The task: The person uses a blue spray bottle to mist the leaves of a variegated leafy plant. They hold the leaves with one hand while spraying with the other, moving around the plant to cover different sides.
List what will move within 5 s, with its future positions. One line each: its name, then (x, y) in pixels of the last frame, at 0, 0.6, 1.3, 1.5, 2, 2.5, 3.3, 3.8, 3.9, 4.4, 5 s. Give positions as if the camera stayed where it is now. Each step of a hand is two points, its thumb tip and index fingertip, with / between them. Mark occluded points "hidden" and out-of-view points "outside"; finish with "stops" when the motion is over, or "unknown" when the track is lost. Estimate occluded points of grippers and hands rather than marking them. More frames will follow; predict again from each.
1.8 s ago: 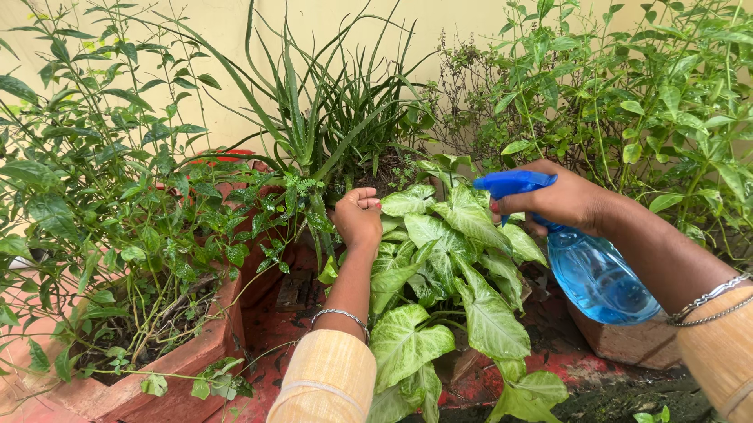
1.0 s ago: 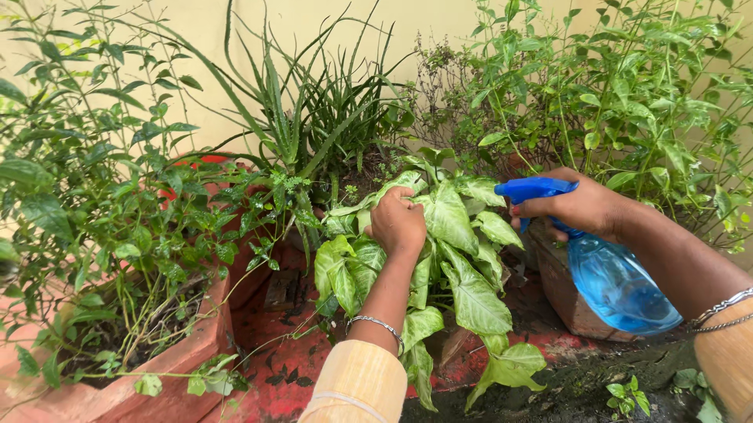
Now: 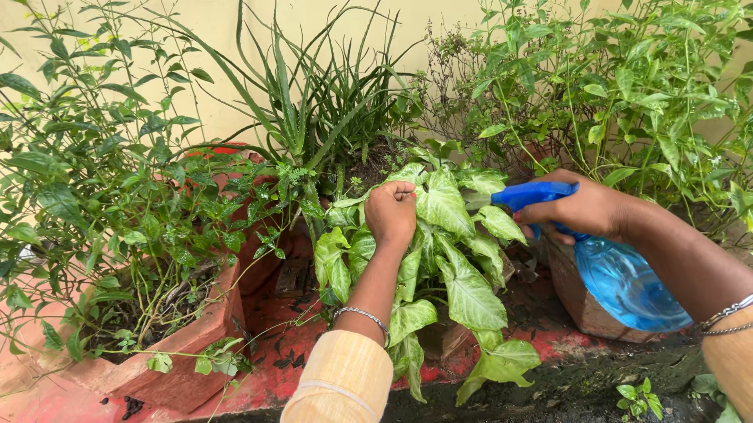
left hand: (411, 195)/(411, 189) (412, 198)/(406, 186) (422, 206)/(408, 185) (423, 206)/(407, 183) (427, 206)/(411, 181) (426, 214)/(409, 183) stops
right hand: (511, 220)/(513, 228) (513, 213)/(509, 207) (514, 220)/(514, 222) (519, 221)/(515, 218) (520, 218)/(520, 221) (518, 217)/(518, 223) (518, 211)/(513, 207) (508, 212)/(501, 202) (504, 219)/(504, 218) (503, 228)/(495, 220) (508, 220)/(513, 220)

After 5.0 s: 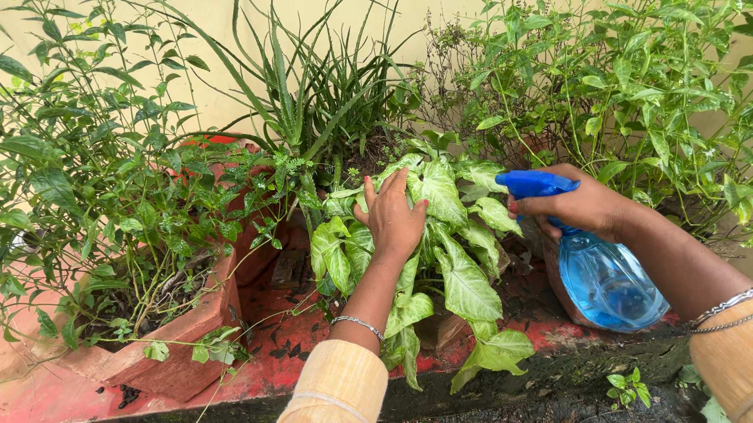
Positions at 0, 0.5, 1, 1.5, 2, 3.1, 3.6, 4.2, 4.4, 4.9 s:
blue spray bottle: (591, 255) (588, 257) (589, 260) (587, 259) (585, 260) (591, 267) (593, 275) (585, 272) (576, 285) (559, 329)
left hand: (423, 206)/(402, 169) (422, 207)/(402, 170) (424, 207)/(402, 170) (426, 207)/(401, 170) (424, 204)/(399, 170) (432, 212)/(397, 170) (431, 213)/(397, 172) (432, 206)/(401, 167) (436, 201)/(421, 176) (449, 283)/(435, 264)
right hand: (507, 211)/(512, 211) (506, 212)/(506, 211) (505, 218)/(495, 206) (502, 217)/(500, 210) (501, 220)/(498, 210) (506, 223)/(500, 216) (511, 230)/(504, 221) (508, 227)/(506, 215) (506, 237)/(504, 229) (504, 288)/(497, 275)

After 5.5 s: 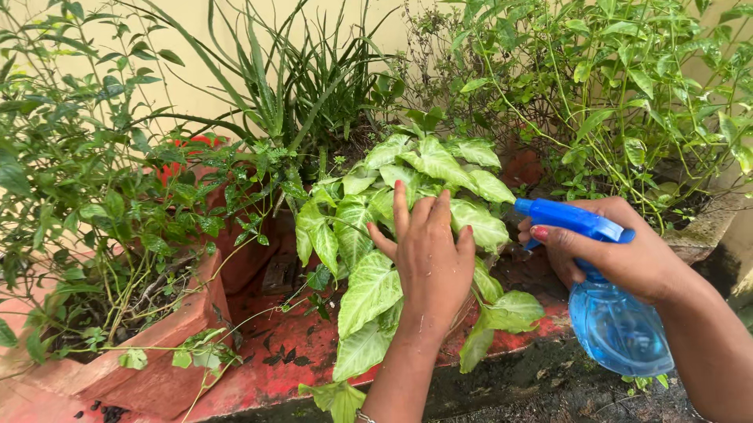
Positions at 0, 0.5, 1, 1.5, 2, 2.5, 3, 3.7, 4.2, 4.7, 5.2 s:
blue spray bottle: (602, 294) (601, 296) (609, 295) (628, 304) (617, 315) (629, 317) (632, 309) (620, 308) (618, 310) (613, 307) (616, 303)
left hand: (462, 231)/(445, 196) (457, 237)/(434, 188) (453, 240)/(427, 189) (455, 240)/(424, 190) (445, 226)/(420, 185) (439, 233)/(443, 206) (442, 235)/(431, 199) (447, 233)/(429, 197) stops
right hand: (539, 235)/(528, 243) (533, 245)/(531, 236) (546, 257)/(532, 247) (562, 259)/(554, 256) (548, 280)/(540, 265) (551, 281)/(553, 274) (567, 267)/(566, 262) (555, 264)/(549, 265) (556, 271)/(550, 271) (552, 269)/(546, 266) (554, 265)/(550, 258)

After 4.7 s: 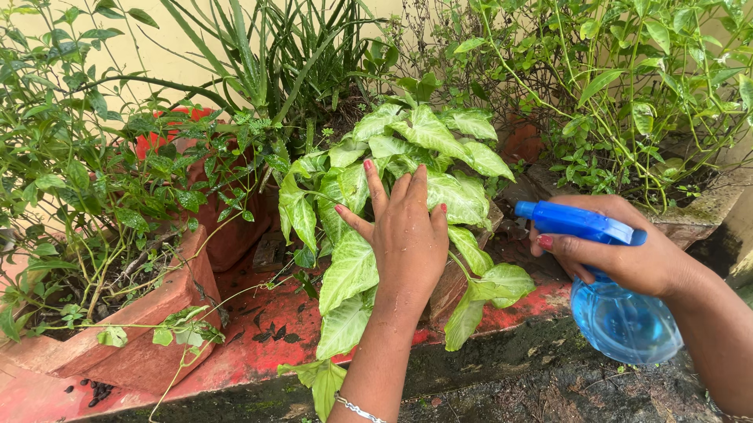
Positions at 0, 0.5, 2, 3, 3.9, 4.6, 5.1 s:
left hand: (439, 210)/(417, 170) (439, 212)/(417, 170) (436, 212)/(413, 169) (436, 212)/(413, 169) (437, 213)/(412, 169) (440, 214)/(416, 169) (359, 167)/(348, 150)

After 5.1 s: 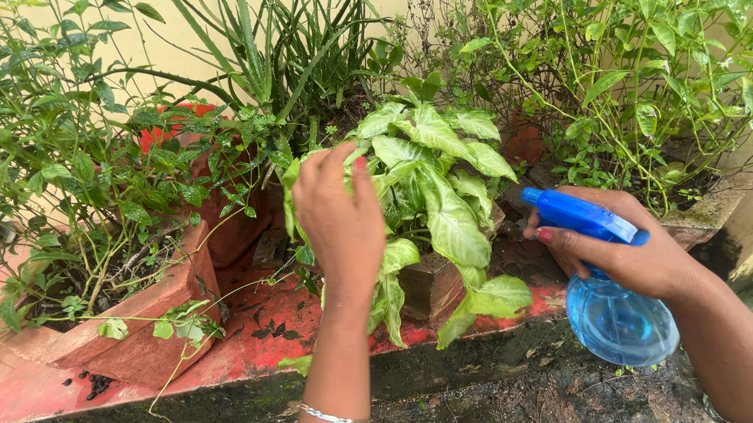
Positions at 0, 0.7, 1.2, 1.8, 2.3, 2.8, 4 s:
blue spray bottle: (607, 284) (586, 288) (583, 292) (581, 293) (576, 294) (576, 303) (581, 290)
left hand: (363, 164)/(351, 147) (385, 209)/(367, 167) (376, 206)/(359, 171) (376, 205)/(374, 178) (385, 206)/(370, 172) (377, 213)/(369, 165) (375, 216)/(368, 165)
right hand: (542, 236)/(536, 237) (524, 247)/(515, 230) (520, 252)/(505, 229) (519, 255)/(506, 237) (511, 259)/(501, 240) (505, 277)/(501, 261) (514, 255)/(509, 248)

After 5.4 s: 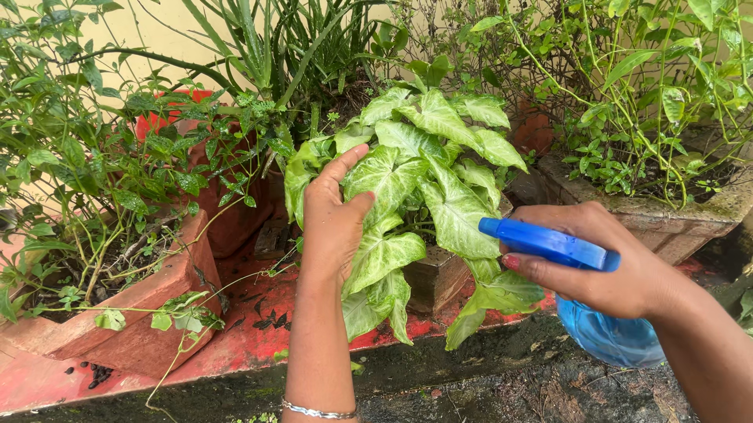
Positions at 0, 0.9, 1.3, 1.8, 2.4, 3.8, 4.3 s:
blue spray bottle: (591, 300) (601, 290) (605, 294) (610, 288) (609, 291) (433, 258) (295, 218)
left hand: (373, 199)/(368, 148) (372, 205)/(370, 145) (371, 205)/(371, 145) (372, 205)/(370, 145) (371, 205)/(369, 144) (464, 217)/(423, 122) (310, 164)/(259, 86)
right hand: (521, 270)/(510, 255) (526, 255)/(526, 243) (527, 258)/(529, 245) (540, 251)/(537, 238) (532, 250)/(530, 239) (342, 194)/(389, 131) (528, 146)/(525, 127)

